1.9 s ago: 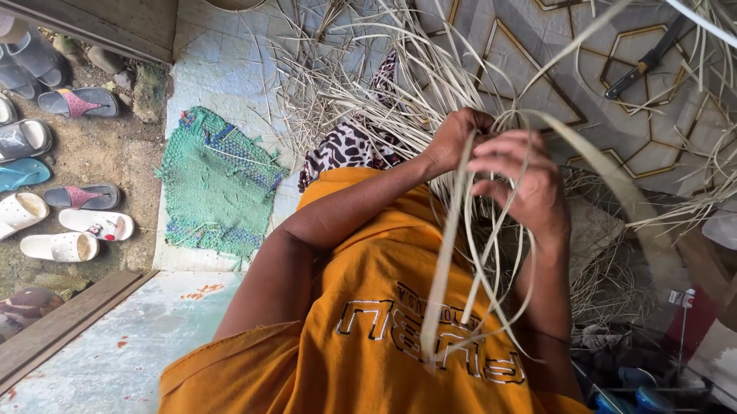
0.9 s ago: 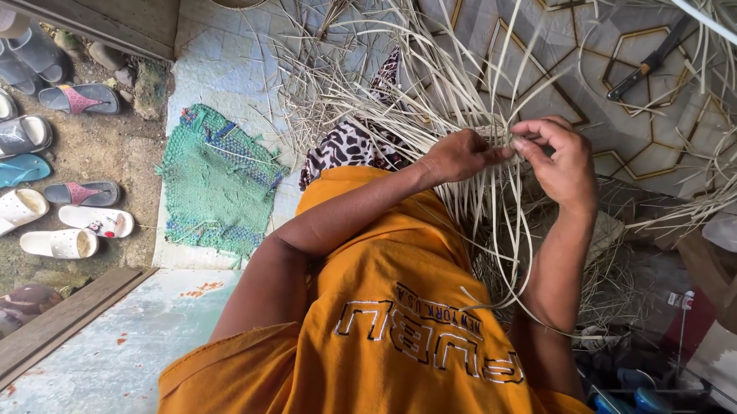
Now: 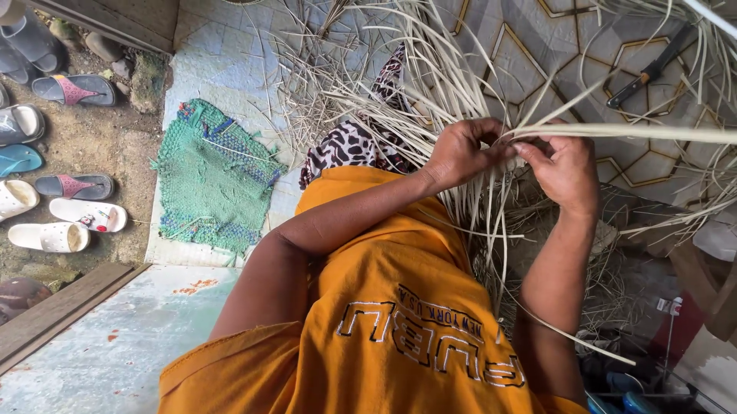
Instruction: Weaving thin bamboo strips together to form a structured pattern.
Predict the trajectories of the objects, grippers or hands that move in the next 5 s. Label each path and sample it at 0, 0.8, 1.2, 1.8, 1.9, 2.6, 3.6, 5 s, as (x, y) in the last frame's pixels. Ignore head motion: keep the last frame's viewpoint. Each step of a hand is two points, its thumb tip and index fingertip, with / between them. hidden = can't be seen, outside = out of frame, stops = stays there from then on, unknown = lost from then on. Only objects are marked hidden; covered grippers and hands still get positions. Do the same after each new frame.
left hand: (506, 151)/(509, 146) (502, 149)/(499, 141) (485, 151)/(482, 153) (493, 156)/(498, 161) (494, 156)/(499, 161) (490, 147)/(500, 147) (501, 144)/(503, 157) (512, 143)/(503, 163)
right hand: (517, 144)/(517, 136) (518, 148)/(516, 133) (524, 152)/(512, 138) (520, 151)/(519, 143) (514, 158)/(513, 143) (512, 145)/(520, 143) (515, 152)/(512, 153) (517, 150)/(519, 149)

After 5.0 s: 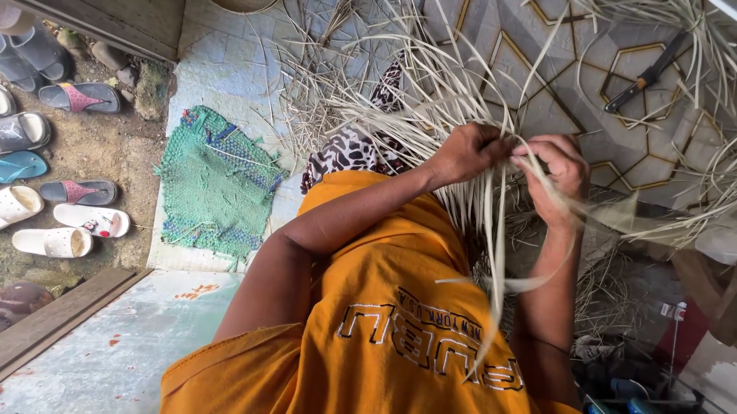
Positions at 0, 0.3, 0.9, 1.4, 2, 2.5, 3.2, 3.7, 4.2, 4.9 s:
partly woven bamboo strip piece with long loose ends: (495, 161) (499, 161) (504, 161) (502, 163) (497, 165) (488, 167) (489, 176) (484, 185) (488, 188) (485, 196)
left hand: (509, 147)/(501, 166) (511, 153)/(502, 166) (516, 153)/(505, 167) (517, 157)/(500, 173) (515, 145)/(497, 167) (518, 134)/(487, 160) (522, 155)/(482, 170) (522, 159)/(491, 174) (513, 163)/(488, 185) (508, 186)/(496, 185)
right hand: (514, 153)/(516, 153) (519, 145)/(517, 142) (530, 144)/(523, 142) (534, 140)/(526, 140) (496, 187)/(521, 151) (500, 178)/(522, 168) (553, 216)/(661, 214) (432, 209)/(531, 175) (452, 211)/(488, 191) (452, 211)/(503, 192)

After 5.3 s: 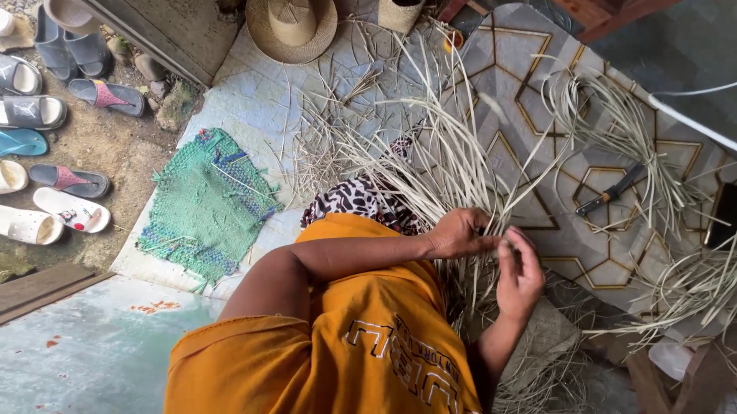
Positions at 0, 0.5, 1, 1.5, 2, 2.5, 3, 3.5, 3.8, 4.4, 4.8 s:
partly woven bamboo strip piece with long loose ends: (481, 244) (476, 244) (473, 251) (480, 239) (476, 234) (484, 234) (489, 230) stops
left hand: (503, 239)/(486, 243) (491, 239)/(475, 243) (488, 247)/(469, 253) (498, 240)/(488, 233) (488, 230)/(483, 226) (479, 190)/(468, 200) (489, 225)/(474, 231) (484, 228)/(484, 230) (487, 233)/(487, 233) (490, 233)/(493, 233) (488, 226)/(491, 224)
right hand: (500, 246)/(510, 233) (499, 239)/(499, 231) (493, 238)/(492, 232) (498, 230)/(500, 227) (486, 230)/(488, 228) (490, 235)/(509, 218) (491, 233)/(502, 221) (505, 237)/(513, 222) (504, 252)/(515, 225) (501, 229)/(505, 227) (496, 240)/(496, 237)

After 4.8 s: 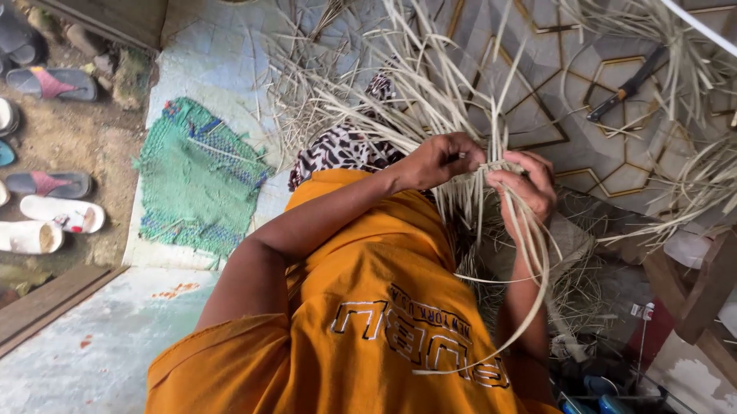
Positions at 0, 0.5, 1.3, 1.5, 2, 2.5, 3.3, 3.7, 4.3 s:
partly woven bamboo strip piece with long loose ends: (484, 170) (488, 174) (487, 177) (491, 179) (493, 180) (497, 179) (495, 173) (496, 173) (481, 166)
left hand: (477, 164)/(481, 160) (487, 167)/(486, 163) (491, 173)/(493, 180) (493, 167)/(491, 174) (494, 179)/(492, 192) (492, 178)/(495, 180) (483, 181)/(490, 177) (486, 172)/(490, 178) (493, 147)/(471, 162)
right hand: (488, 178)/(488, 175) (488, 181)/(488, 176) (493, 172)/(496, 170) (504, 178)/(494, 179) (505, 174)/(509, 168) (515, 170)/(508, 170) (520, 164)/(515, 156) (503, 180)/(505, 175) (477, 204)/(473, 192)

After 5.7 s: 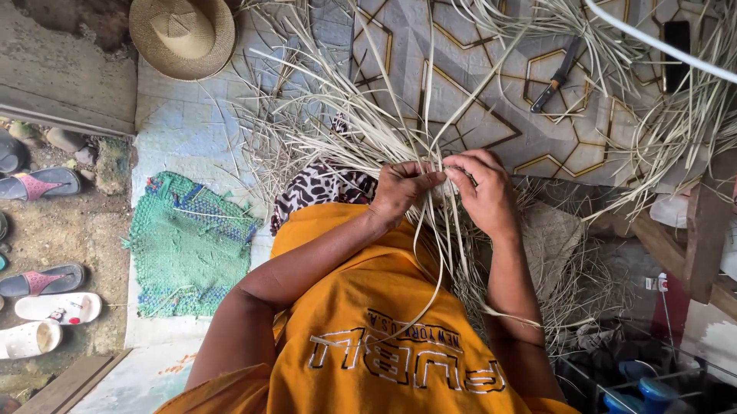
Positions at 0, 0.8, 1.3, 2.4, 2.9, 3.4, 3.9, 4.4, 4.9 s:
left hand: (441, 180)/(435, 179) (446, 181)/(441, 175) (443, 181)/(438, 184) (426, 189)/(433, 187) (431, 185)/(437, 188) stops
right hand: (450, 172)/(447, 161) (448, 173)/(450, 167) (444, 183)/(441, 178) (457, 184)/(455, 168) (460, 192)/(451, 167) (470, 191)/(453, 161) (462, 172)/(454, 170) (450, 172)/(447, 165) (446, 192)/(446, 184)

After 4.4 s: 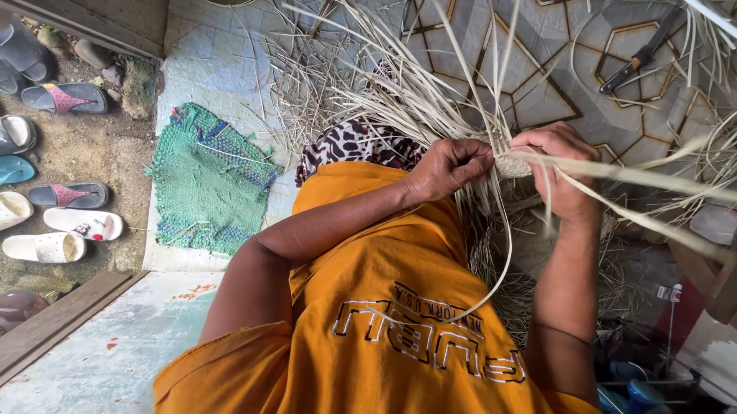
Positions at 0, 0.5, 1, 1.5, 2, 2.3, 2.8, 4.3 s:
partly woven bamboo strip piece with long loose ends: (497, 159) (491, 158) (494, 158) (497, 167) (495, 165) (498, 168) (493, 169) (492, 176)
left hand: (488, 161)/(493, 168) (486, 159)/(494, 162) (479, 156)/(482, 156) (499, 170)/(498, 169) (493, 154)/(497, 166) (497, 165)/(497, 173) (495, 162)/(489, 173) (497, 165)/(487, 180)
right hand: (510, 152)/(509, 144) (500, 173)/(503, 165) (498, 183)/(498, 177) (508, 163)/(508, 161) (508, 160)/(506, 162) (510, 153)/(507, 154) (505, 162)/(508, 162) (515, 151)/(505, 148)

